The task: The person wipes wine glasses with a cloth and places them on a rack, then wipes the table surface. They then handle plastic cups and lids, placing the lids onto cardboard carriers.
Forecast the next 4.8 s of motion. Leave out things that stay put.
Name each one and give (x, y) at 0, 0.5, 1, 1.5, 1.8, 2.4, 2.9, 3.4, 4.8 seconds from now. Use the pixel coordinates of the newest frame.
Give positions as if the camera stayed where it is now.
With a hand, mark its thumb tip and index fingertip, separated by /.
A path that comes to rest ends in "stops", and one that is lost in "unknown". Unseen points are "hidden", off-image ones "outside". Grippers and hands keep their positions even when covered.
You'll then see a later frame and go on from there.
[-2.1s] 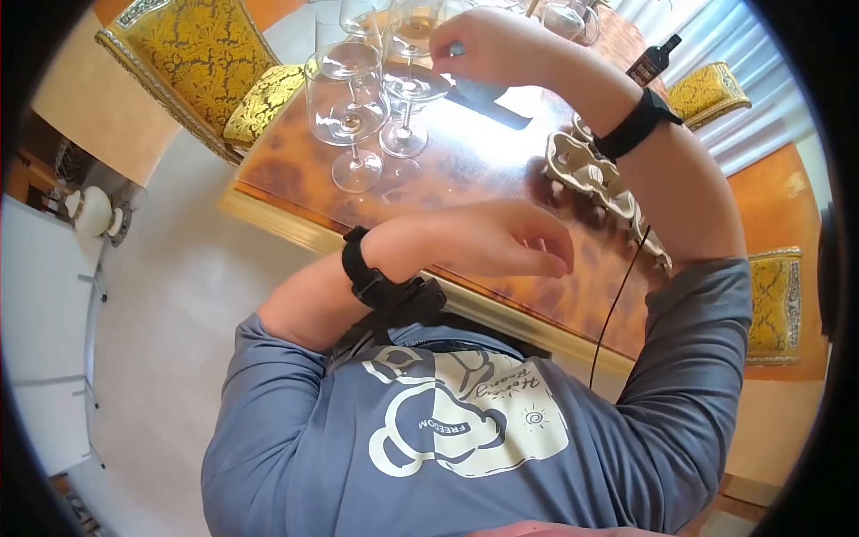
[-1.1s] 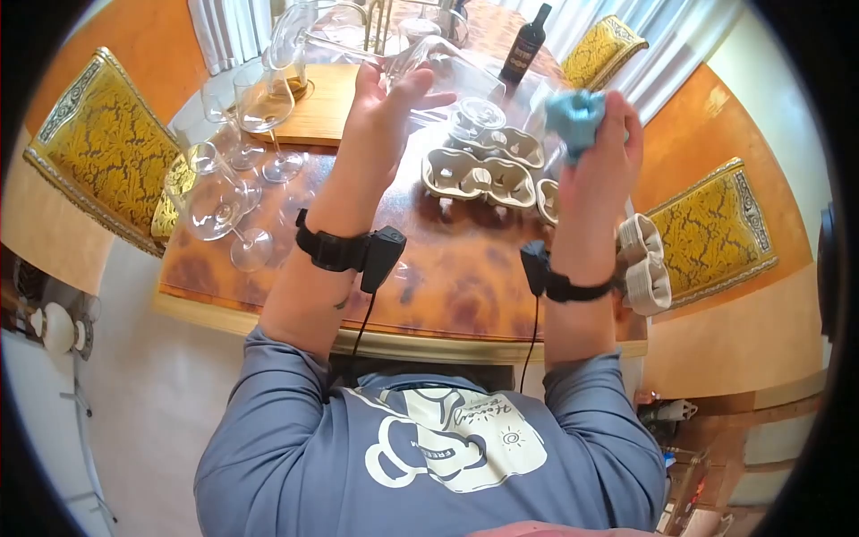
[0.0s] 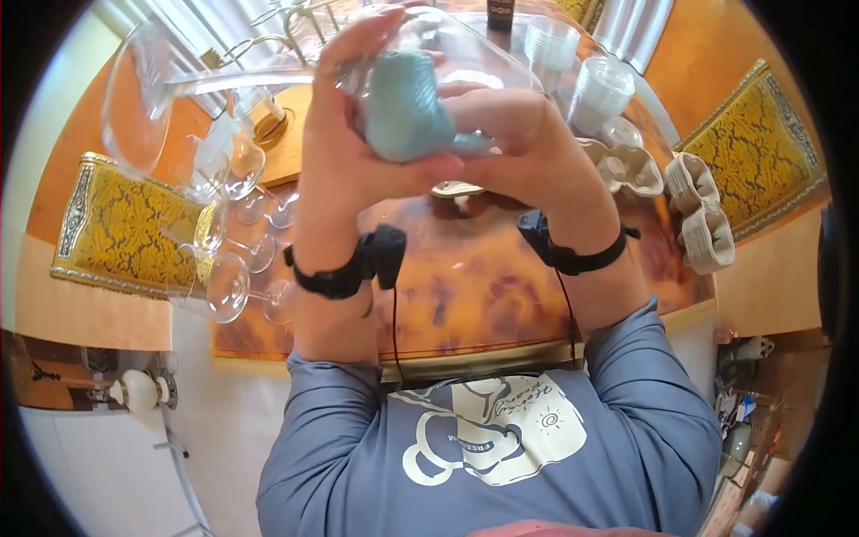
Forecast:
clear wine glass: (396, 83) (394, 67) (383, 86) (387, 77) (384, 62) (384, 63) (362, 66) (377, 84) (374, 126)
teal cleaning cloth: (407, 107) (414, 66) (410, 67) (404, 64) (404, 74) (416, 70) (403, 68) (401, 78) (423, 148)
left hand: (458, 172)/(381, 9) (369, 123)/(383, 9) (287, 233)/(384, 20) (400, 71)/(378, 30) (345, 108)/(370, 22) (362, 116)/(363, 9) (393, 122)/(372, 14) (386, 106)/(366, 32) (370, 136)/(366, 48)
right hand: (448, 167)/(417, 129) (459, 127)/(425, 102) (471, 142)/(423, 132) (429, 148)/(408, 124) (436, 148)/(409, 122) (464, 133)/(421, 119) (441, 128)/(417, 115) (441, 158)/(414, 136) (454, 188)/(419, 142)

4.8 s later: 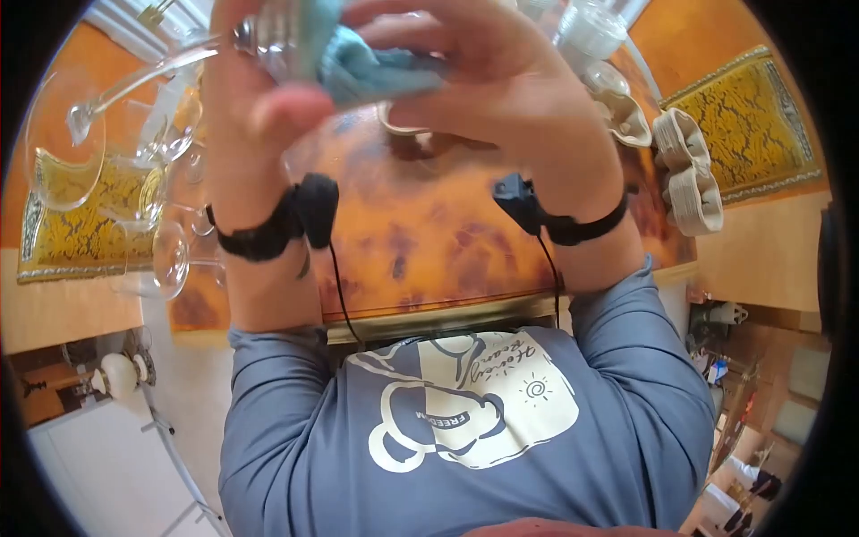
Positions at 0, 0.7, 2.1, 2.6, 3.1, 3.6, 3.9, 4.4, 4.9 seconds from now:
clear wine glass: (289, 40) outside (268, 17) outside outside outside outside (288, 27) (299, 10)
teal cleaning cloth: (356, 60) (334, 10) (363, 78) (331, 36) (353, 43) (353, 6) (338, 28) (357, 56) (373, 46)
left hand: (262, 44)/outside (166, 4)/outside (372, 255)/outside (233, 46)/outside (319, 107)/outside (175, 201)/outside (338, 81)/outside (361, 101)/outside (413, 145)/outside
right hand: (402, 114)/(349, 52) (411, 44)/(351, 9) (405, 147)/(342, 63) (400, 95)/(347, 25) (405, 119)/(371, 19) (437, 57)/(357, 3) (399, 122)/(341, 43) (398, 126)/(363, 65) (427, 120)/(381, 37)

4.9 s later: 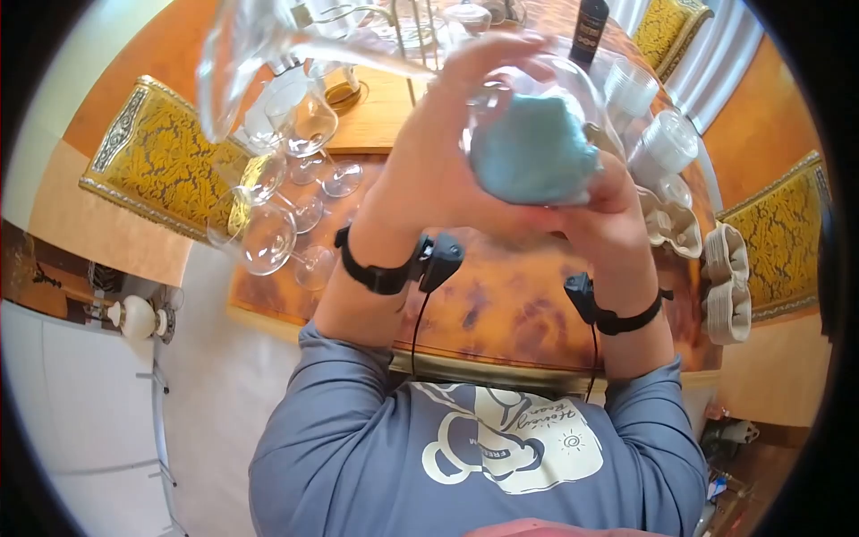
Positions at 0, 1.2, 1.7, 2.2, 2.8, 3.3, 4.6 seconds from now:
clear wine glass: (499, 107) (519, 106) (507, 102) (509, 100) (511, 151) (518, 134) (497, 136)
teal cleaning cloth: (533, 150) (531, 114) (521, 123) (527, 124) (532, 202) (535, 181) (526, 157)
left hand: (546, 230)/(529, 36) (570, 133)/(517, 46) (559, 144)/(505, 40) (536, 125)/(532, 49) (522, 282)/(546, 72) (550, 246)/(518, 24) (584, 189)/(506, 44)
right hand: (555, 214)/(539, 145) (555, 173)/(527, 142) (542, 187)/(515, 146) (570, 177)/(547, 147) (552, 273)/(539, 168) (542, 229)/(543, 182) (523, 198)/(522, 145)

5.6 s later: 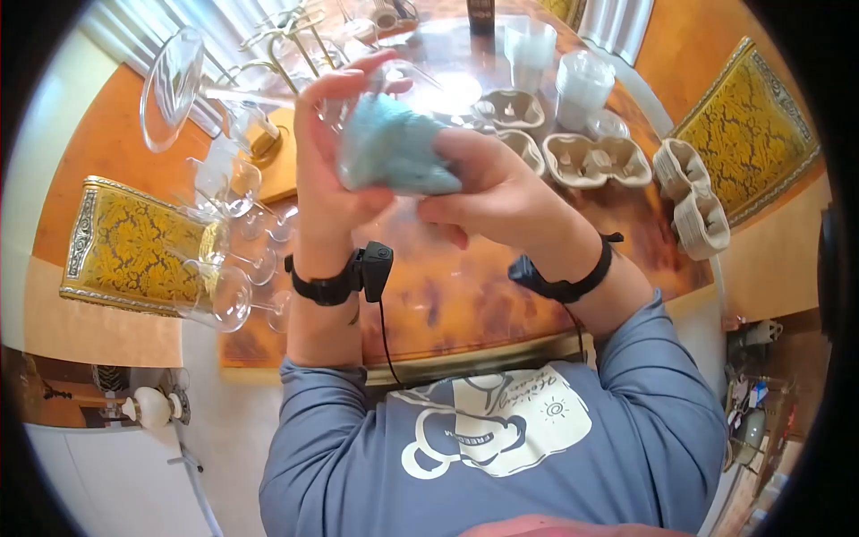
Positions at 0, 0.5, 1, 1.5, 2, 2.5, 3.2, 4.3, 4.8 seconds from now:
clear wine glass: (369, 118) (376, 120) (367, 145) (357, 143) (355, 158) (380, 153) (371, 105) (523, 81) (512, 77)
teal cleaning cloth: (393, 148) (398, 158) (401, 182) (385, 179) (410, 167) (401, 164) (426, 123) (572, 67) (568, 71)
left hand: (394, 196)/(354, 57) (408, 183)/(359, 58) (404, 234)/(355, 49) (381, 211)/(352, 53) (464, 215)/(350, 47) (486, 215)/(355, 62) (419, 171)/(333, 71) (450, 187)/(465, 117) (447, 179)/(457, 114)
right hand: (426, 210)/(394, 161) (425, 217)/(395, 152) (436, 216)/(395, 176) (436, 204)/(394, 183) (441, 211)/(413, 157) (426, 198)/(404, 143) (420, 202)/(415, 96) (574, 59)/(575, 30) (525, 68)/(548, 52)

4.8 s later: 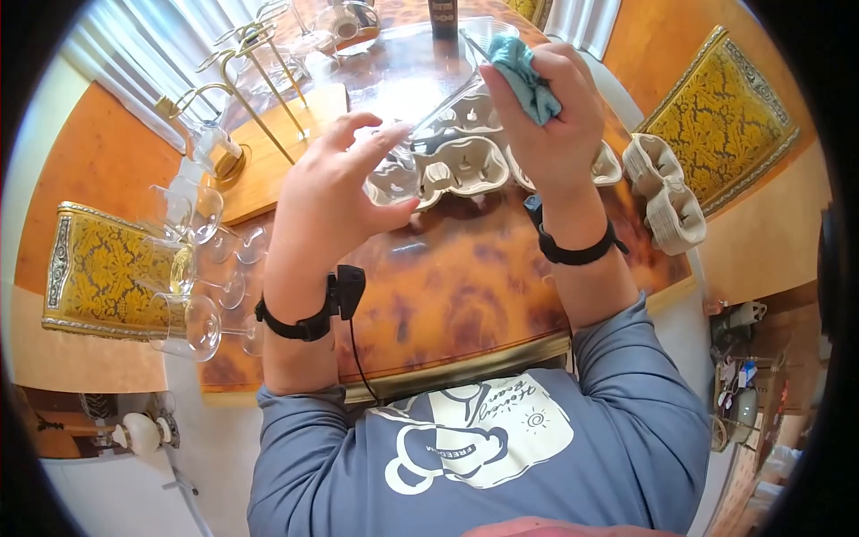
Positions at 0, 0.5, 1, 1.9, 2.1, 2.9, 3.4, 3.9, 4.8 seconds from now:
clear wine glass: (463, 87) (484, 137) (449, 139) (392, 140) (416, 147) (424, 119) (408, 111) (324, 109) (332, 133)
teal cleaning cloth: (523, 77) (518, 69) (467, 94) (432, 96) (500, 85) (472, 81) (455, 71) (490, 80) (351, 137)
left hand: (402, 198)/(407, 130) (449, 249)/(449, 155) (456, 220)/(431, 140) (429, 189)/(353, 76) (494, 206)/(393, 64) (439, 178)/(363, 77) (418, 161)/(342, 77) (321, 168)/(283, 87) (419, 201)/(291, 99)
right hand: (477, 76)/(501, 57) (567, 40)/(500, 17) (504, 80)/(441, 64) (415, 111)/(414, 89) (480, 92)/(471, 64) (448, 101)/(439, 70) (465, 75)/(450, 85) (503, 89)/(525, 69) (403, 201)/(352, 146)

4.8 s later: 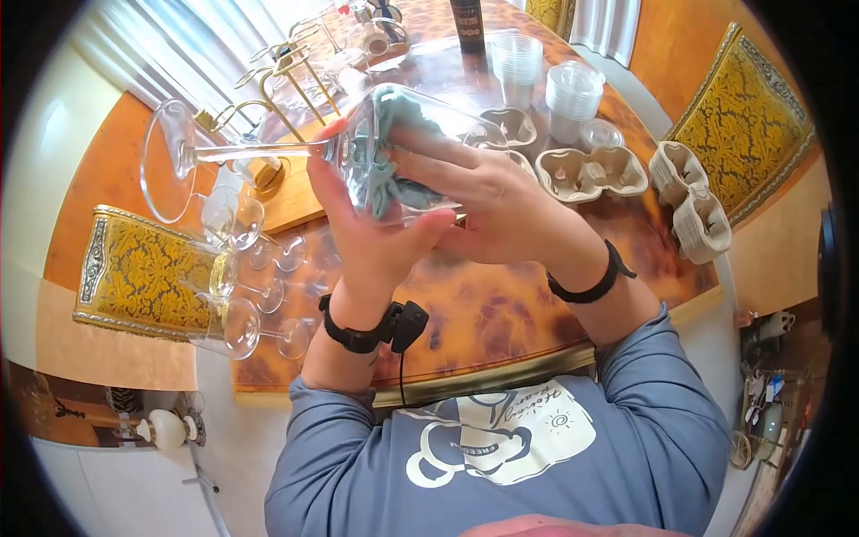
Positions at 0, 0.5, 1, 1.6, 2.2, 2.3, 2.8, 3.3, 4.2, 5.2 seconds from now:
clear wine glass: (369, 150) (360, 179) (352, 199) (355, 168) (344, 167) (347, 173) (357, 197) (354, 216) (350, 207) (342, 178)
teal cleaning cloth: (387, 154) (380, 188) (386, 220) (403, 163) (385, 154) (388, 193) (403, 216) (400, 233) (393, 220) (374, 200)
left hand: (447, 212)/(331, 120) (398, 227)/(327, 114) (381, 259)/(329, 114) (400, 252)/(334, 95) (366, 212)/(357, 114) (412, 239)/(319, 119) (405, 298)/(357, 110) (414, 299)/(331, 120) (413, 275)/(343, 116) (418, 269)/(345, 116)
right hand: (435, 212)/(387, 163) (410, 264)/(381, 217) (413, 261)/(382, 234) (440, 220)/(392, 197) (425, 194)/(378, 169) (426, 219)/(391, 168) (437, 241)/(394, 201) (428, 282)/(392, 241) (426, 275)/(386, 232) (423, 264)/(380, 227)

